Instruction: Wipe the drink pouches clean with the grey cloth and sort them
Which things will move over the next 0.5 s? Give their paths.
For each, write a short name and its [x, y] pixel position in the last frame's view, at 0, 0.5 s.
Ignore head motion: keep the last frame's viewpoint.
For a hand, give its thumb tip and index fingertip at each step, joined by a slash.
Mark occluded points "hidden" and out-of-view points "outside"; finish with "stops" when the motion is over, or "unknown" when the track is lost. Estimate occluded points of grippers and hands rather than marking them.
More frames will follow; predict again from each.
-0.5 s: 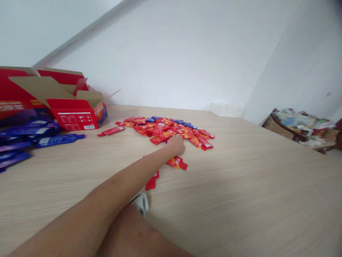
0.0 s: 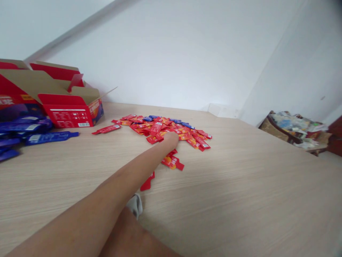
left hand: [181, 144]/[179, 139] [175, 139]/[173, 135]

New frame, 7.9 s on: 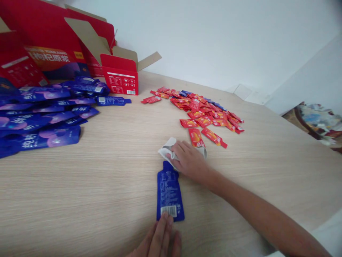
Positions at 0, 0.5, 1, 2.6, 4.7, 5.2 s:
grey cloth: [171, 151] [196, 166] [195, 163] [186, 170] hidden hidden
blue drink pouch: hidden [169, 196] [162, 192] hidden hidden hidden
right hand: [169, 158]/[171, 158] [199, 154]/[199, 156] [200, 153]/[199, 150] [187, 168]/[187, 170] unknown

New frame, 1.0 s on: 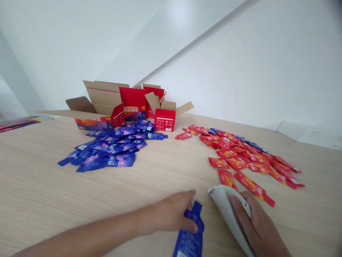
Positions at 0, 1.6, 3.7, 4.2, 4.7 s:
grey cloth: [229, 211] [217, 217] hidden hidden [222, 209]
blue drink pouch: hidden hidden [216, 129] [215, 126] [205, 163]
left hand: [196, 237]/[197, 199] [182, 233]/[180, 237] [216, 133]/[213, 130] [217, 127]/[213, 123] [201, 160]/[196, 165]
right hand: [233, 199]/[232, 196] [218, 214]/[219, 217] unknown

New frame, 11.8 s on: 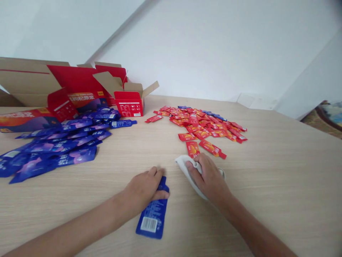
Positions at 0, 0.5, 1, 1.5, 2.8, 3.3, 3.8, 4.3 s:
grey cloth: [188, 170] [191, 169] [190, 168] [173, 164] [165, 153] [160, 161] [180, 162] [187, 161]
blue drink pouch: [154, 211] [151, 202] [163, 177] [162, 178] hidden [159, 186] [161, 181] [160, 167]
left hand: [166, 193]/[164, 173] [165, 182]/[163, 185] [150, 220]/[158, 208] outside/[163, 211] unknown
right hand: [190, 163]/[194, 167] [192, 161]/[195, 165] [191, 162]/[195, 165] [169, 165]/[174, 164] [162, 156]/[165, 156] [159, 166]/[161, 163] [180, 156]/[184, 157] [187, 154]/[190, 155]

